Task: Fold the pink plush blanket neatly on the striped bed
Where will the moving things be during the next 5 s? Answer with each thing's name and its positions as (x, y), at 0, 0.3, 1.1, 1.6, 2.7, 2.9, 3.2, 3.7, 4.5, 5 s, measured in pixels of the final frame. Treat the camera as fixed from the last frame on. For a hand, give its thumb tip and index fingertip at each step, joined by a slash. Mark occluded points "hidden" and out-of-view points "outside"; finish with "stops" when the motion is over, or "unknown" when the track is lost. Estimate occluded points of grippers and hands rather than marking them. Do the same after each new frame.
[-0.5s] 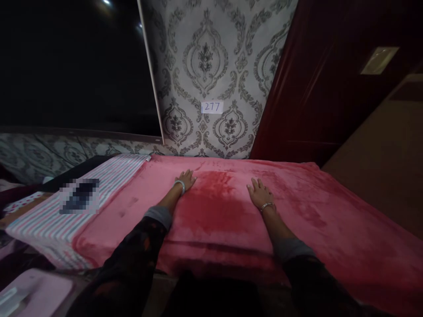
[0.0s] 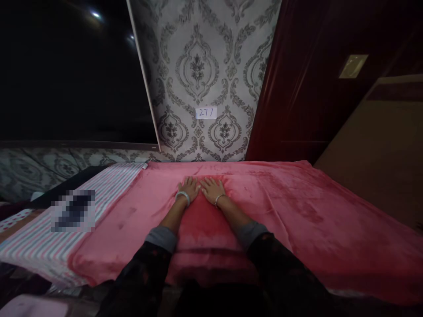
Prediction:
left hand: (199, 185)/(196, 178) (200, 185)/(197, 179) (209, 218)/(209, 203) (210, 217)/(209, 203) (187, 218)/(189, 207) (182, 204)/(188, 198) (211, 190)/(211, 178) (203, 188)/(200, 180) (225, 182)/(225, 177) (193, 178)/(191, 174)
right hand: (203, 187)/(202, 180) (245, 186)/(247, 180) (214, 219)/(213, 204) (273, 225)/(273, 212) (236, 220)/(233, 207) (236, 211)/(234, 199) (220, 191)/(218, 181) (237, 191)/(237, 183) (228, 181)/(225, 177) (258, 186)/(258, 182)

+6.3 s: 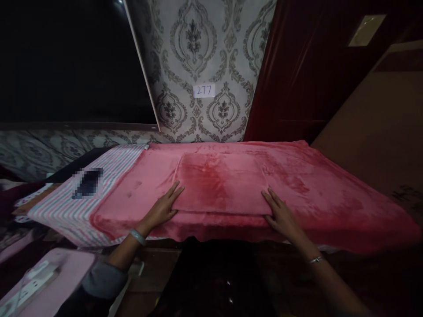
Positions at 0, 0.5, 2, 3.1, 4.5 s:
left hand: (174, 210)/(183, 187) (170, 200)/(180, 185) (190, 159)/(186, 159) (177, 182)/(176, 182) (202, 162)/(198, 156)
right hand: (265, 213)/(261, 191) (272, 204)/(259, 186) (249, 164)/(252, 160) (263, 192)/(264, 180) (237, 166)/(239, 160)

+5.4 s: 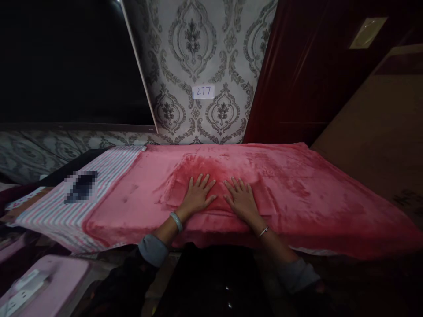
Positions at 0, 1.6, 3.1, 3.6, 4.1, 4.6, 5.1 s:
small folded pink plush blanket: (218, 186) (220, 186) (215, 192) (228, 176) (229, 189) stops
left hand: (215, 196)/(215, 181) (178, 187)/(172, 177) unknown
right hand: (225, 194)/(224, 181) outside (255, 188)/(252, 183) (269, 154)/(267, 144) (218, 188)/(215, 175) (188, 225)/(183, 208) (188, 228)/(181, 209)

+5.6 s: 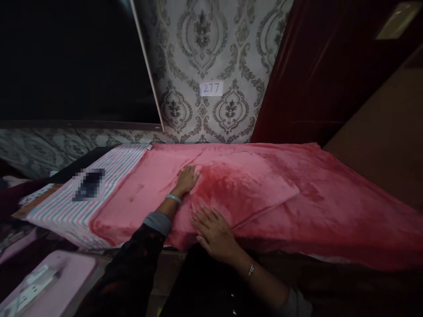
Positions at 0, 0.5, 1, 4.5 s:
small folded pink plush blanket: (240, 190) (230, 190) (233, 199) hidden
left hand: (202, 173)/(198, 168) (198, 191)/(187, 179) (203, 196)/(204, 190) unknown
right hand: (196, 238)/(189, 223) (251, 233)/(242, 223) (269, 203)/(260, 203) unknown

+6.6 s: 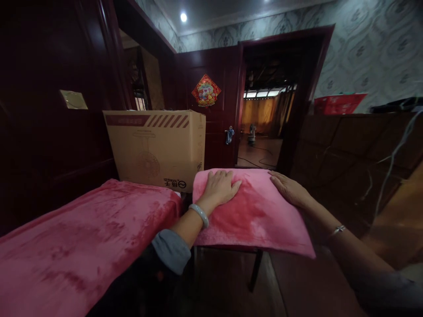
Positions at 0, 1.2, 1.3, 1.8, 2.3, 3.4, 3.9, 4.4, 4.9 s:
left hand: (240, 181)/(233, 177) (233, 177)/(226, 175) (221, 174)/(218, 174) (251, 177)/(243, 172) (238, 187)/(229, 174) (219, 214)/(215, 181) (244, 211)/(235, 179) (243, 208)/(235, 178) (248, 193)/(238, 172)
right hand: (272, 176)/(267, 174) (257, 173)/(251, 174) (256, 173)/(250, 174) (251, 169)/(248, 173) (251, 171)/(251, 178) (266, 194)/(267, 177) (250, 169)/(248, 164) (264, 168)/(269, 176) (244, 172)/(241, 176)

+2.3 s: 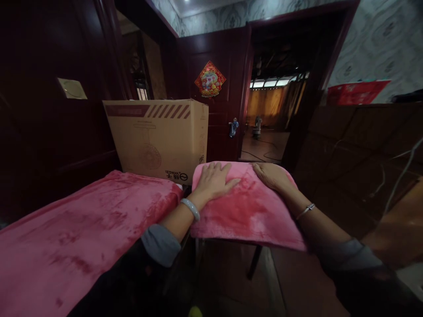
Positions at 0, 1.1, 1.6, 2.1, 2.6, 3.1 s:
left hand: (238, 180)/(230, 167) (218, 208)/(214, 174) (244, 205)/(236, 172) (243, 202)/(235, 171) (249, 187)/(239, 166) (210, 173)/(207, 167)
right hand: (253, 165)/(252, 172) (268, 188)/(269, 170) (252, 162)/(250, 157) (267, 161)/(272, 169) (245, 166)/(242, 170) (249, 164)/(246, 170)

